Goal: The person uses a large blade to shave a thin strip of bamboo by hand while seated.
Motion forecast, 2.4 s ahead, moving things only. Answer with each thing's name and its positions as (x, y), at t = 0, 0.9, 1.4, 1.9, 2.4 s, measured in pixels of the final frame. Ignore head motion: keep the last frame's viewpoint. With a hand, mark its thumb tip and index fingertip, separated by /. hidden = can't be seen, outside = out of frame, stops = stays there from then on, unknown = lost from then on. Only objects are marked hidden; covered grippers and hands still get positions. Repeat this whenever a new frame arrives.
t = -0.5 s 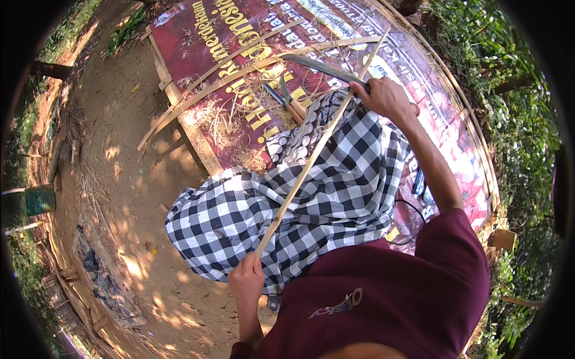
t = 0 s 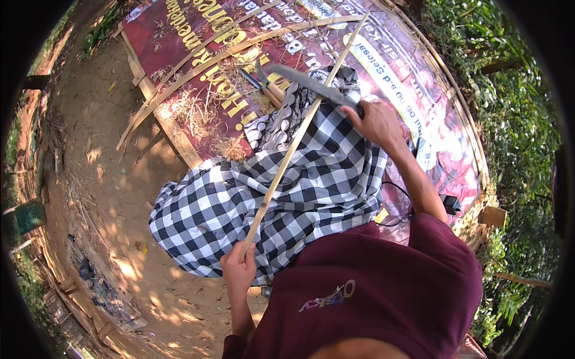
large machete blade: (320, 88) (267, 152) (269, 103) (263, 129) (251, 118)
thin straight bamboo strip: (303, 128) (298, 110) (299, 98) (257, 90) (268, 93)
left hand: (252, 242)/(250, 246) (250, 231)/(252, 235) (252, 233)/(251, 239) (241, 218)/(244, 227) (247, 220)/(250, 232)
right hand: (342, 108)/(364, 115) (297, 161)/(324, 138) (307, 124)/(331, 117) (300, 131)/(325, 107) (293, 127)/(318, 109)

